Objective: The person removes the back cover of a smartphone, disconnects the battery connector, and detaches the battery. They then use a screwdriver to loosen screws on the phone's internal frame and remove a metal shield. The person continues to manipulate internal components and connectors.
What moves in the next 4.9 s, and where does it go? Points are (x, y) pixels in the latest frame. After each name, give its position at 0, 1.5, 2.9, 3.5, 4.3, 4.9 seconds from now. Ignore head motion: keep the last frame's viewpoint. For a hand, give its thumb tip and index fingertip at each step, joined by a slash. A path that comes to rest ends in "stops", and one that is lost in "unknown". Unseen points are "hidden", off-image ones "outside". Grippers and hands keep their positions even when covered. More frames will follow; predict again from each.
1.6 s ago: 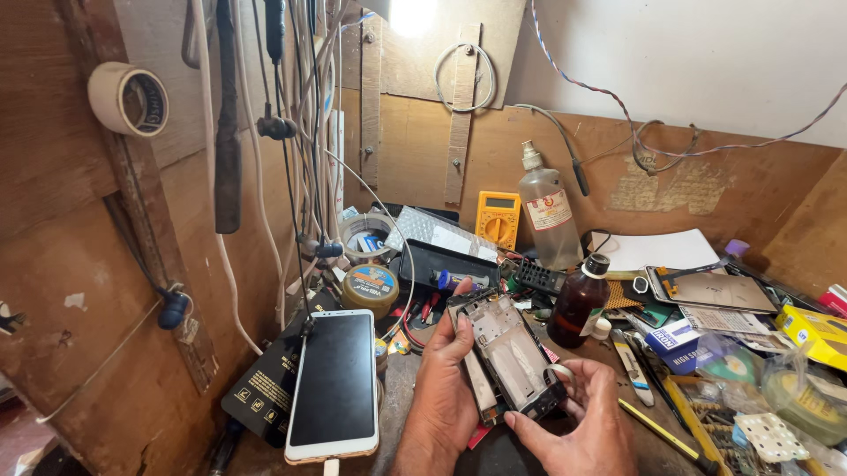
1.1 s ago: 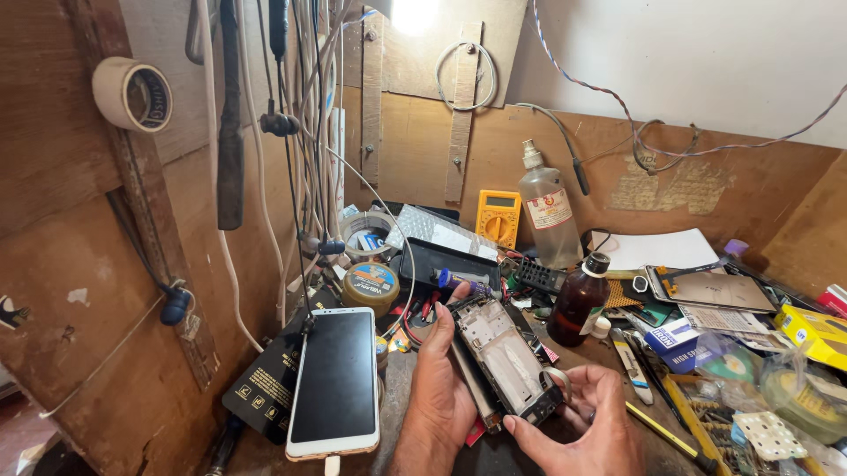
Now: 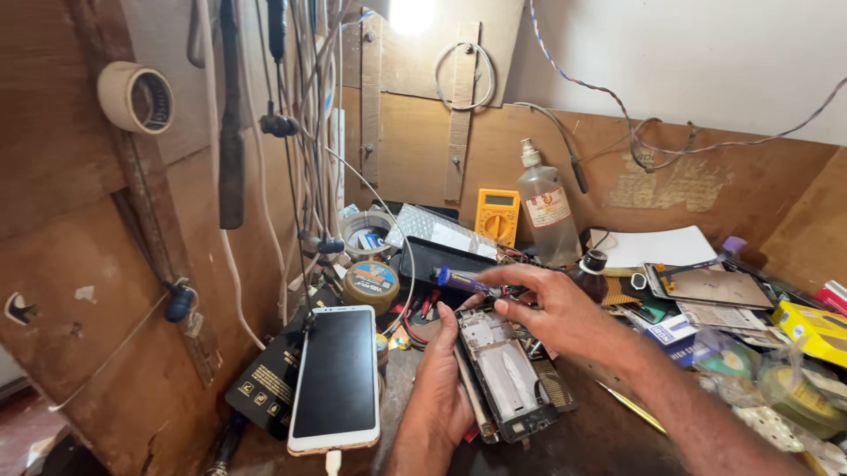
phone chassis frame: (507, 372) (505, 373) (505, 360) (526, 353) (589, 323) (554, 360)
phone display panel with flex cable: (476, 391) (477, 392) (480, 385) (487, 382) (492, 370) (489, 373)
left hand: (440, 305)/(484, 295) (442, 302)/(488, 297) (445, 299)/(485, 296) (455, 303)/(478, 294) (434, 303)/(473, 293) (410, 309)/(476, 291)
right hand: (496, 310)/(478, 281) (503, 313)/(500, 292) (493, 369)/(525, 319) (511, 389)/(552, 327) (569, 352)/(626, 310) (537, 388)/(594, 335)

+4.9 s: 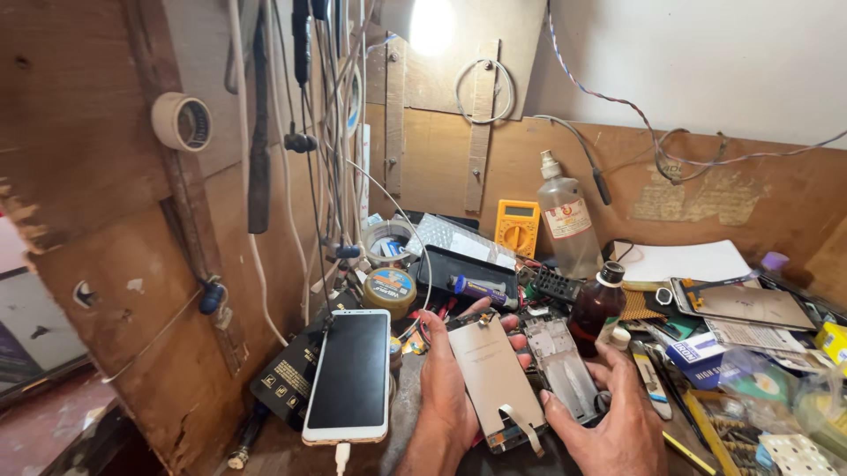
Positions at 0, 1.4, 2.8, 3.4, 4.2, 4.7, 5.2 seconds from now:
phone chassis frame: (562, 369) (574, 415) stops
phone display panel with flex cable: (496, 378) (519, 348) (519, 356) (515, 358) (496, 329) stops
left hand: (421, 313)/(486, 299) (468, 277)/(526, 307) (504, 344)/(511, 319) (504, 346)/(510, 320) (489, 322)/(497, 306) (494, 334)/(498, 309) (495, 334)/(498, 308)
right hand: (545, 396)/(604, 345) (524, 413)/(567, 352) (523, 386)/(532, 377) (522, 409)/(524, 390) (520, 373)/(517, 360) (525, 372)/(512, 360) (523, 377)/(511, 367)

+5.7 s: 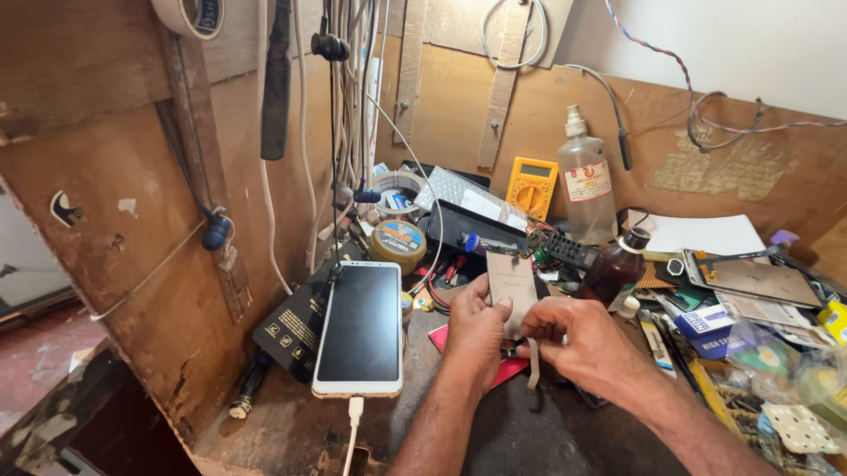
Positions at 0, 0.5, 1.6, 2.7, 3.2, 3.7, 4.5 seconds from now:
phone display panel with flex cable: (513, 295) (510, 298) (516, 297) (515, 295) (516, 301) (522, 289) (531, 292)
left hand: (510, 298)/(513, 271) (510, 298)/(512, 270) (507, 287)/(514, 262) (509, 292)/(518, 266) (505, 291)/(518, 267) (527, 317)/(517, 262) (524, 297)/(518, 265)
right hand: (524, 351)/(529, 338) (531, 351)/(534, 339) (541, 349)/(535, 337) (536, 341)/(541, 332) (516, 311)/(538, 316) (521, 289)/(545, 293) (571, 246)/(542, 270)

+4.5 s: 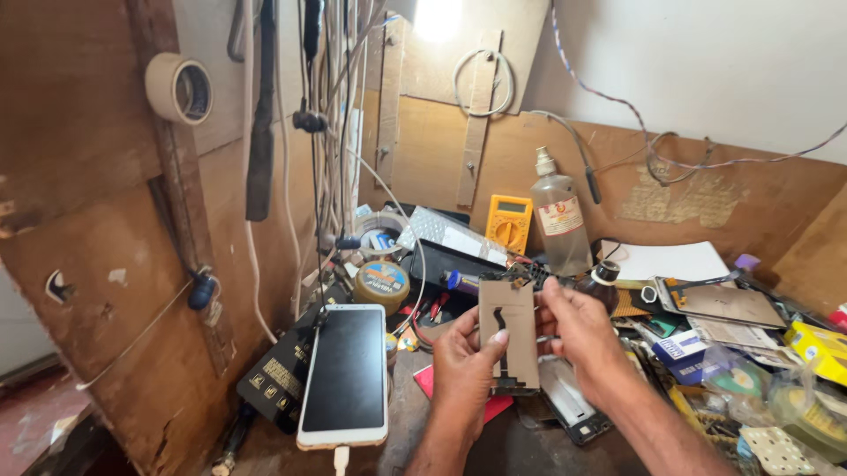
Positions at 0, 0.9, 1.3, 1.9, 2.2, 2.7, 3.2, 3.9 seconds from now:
phone chassis frame: (569, 397) (569, 397) (569, 397) (569, 397) (568, 380) (577, 351) (545, 361) (544, 364)
phone display panel with flex cable: (508, 335) (549, 321) (766, 287) (747, 326) stops
left hand: (508, 333)/(502, 302) (487, 311)/(507, 314) (494, 314)/(510, 318) (484, 312)/(499, 311) (473, 311)/(490, 309) (490, 316)/(498, 304) (513, 340)/(504, 309) (516, 336)/(512, 310)
right hand: (551, 281)/(526, 305) (557, 345)/(550, 347) (766, 297)/(773, 303) (658, 369)/(687, 342) (560, 415)/(594, 360) (625, 355)/(575, 356) (607, 366)/(573, 370) (585, 382)/(574, 389)

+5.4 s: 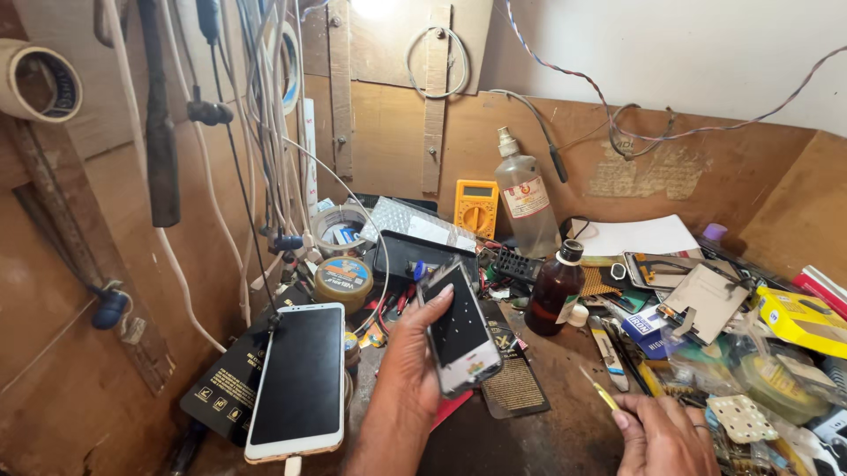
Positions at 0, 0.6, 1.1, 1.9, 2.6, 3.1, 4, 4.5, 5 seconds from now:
phone chassis frame: (458, 325) (458, 349) stops
yellow precision screwdriver with black cap: (607, 398) (599, 390) (547, 361) (546, 387) (528, 397) (520, 400) (515, 407) (517, 407) (499, 389)
left hand: (449, 292)/(453, 285) (455, 323)/(432, 279) (453, 327)/(434, 291) (451, 323)/(429, 292) stops
right hand: (618, 412)/(620, 403) (610, 412)/(605, 378) (555, 397)/(551, 342) (531, 387)/(536, 381) (524, 397)/(525, 378) (523, 398)/(522, 377) (523, 404)/(519, 382) (521, 401)/(515, 378) (512, 390)/(505, 366)

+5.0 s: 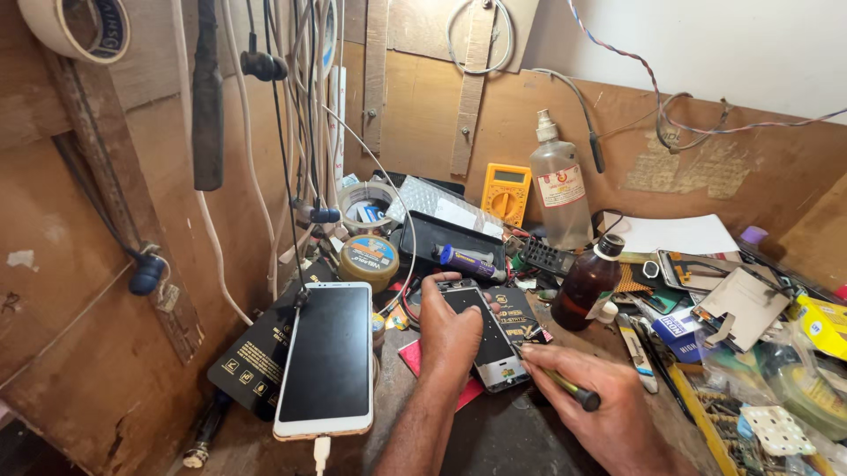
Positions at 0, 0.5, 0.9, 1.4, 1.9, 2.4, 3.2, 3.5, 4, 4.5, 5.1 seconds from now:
yellow precision screwdriver with black cap: (561, 381) (556, 376) (543, 357) (544, 349) (551, 352) (540, 332) (544, 294) (543, 298) (537, 300) stops
left hand: (479, 307)/(462, 276) (481, 309)/(460, 277) (481, 310)/(462, 279) (482, 313)/(463, 278) (484, 314)/(467, 279) (483, 316)/(465, 281) (487, 314)/(479, 291) stops
right hand: (543, 383)/(539, 357) (533, 375)/(528, 349) (524, 358)/(520, 334) (519, 344)/(515, 320) (518, 337)/(518, 319) (516, 324)/(516, 309) (513, 287)/(512, 278) (508, 291)/(508, 280) (501, 294)/(501, 282) (501, 293)/(502, 284) (509, 292)/(506, 290)

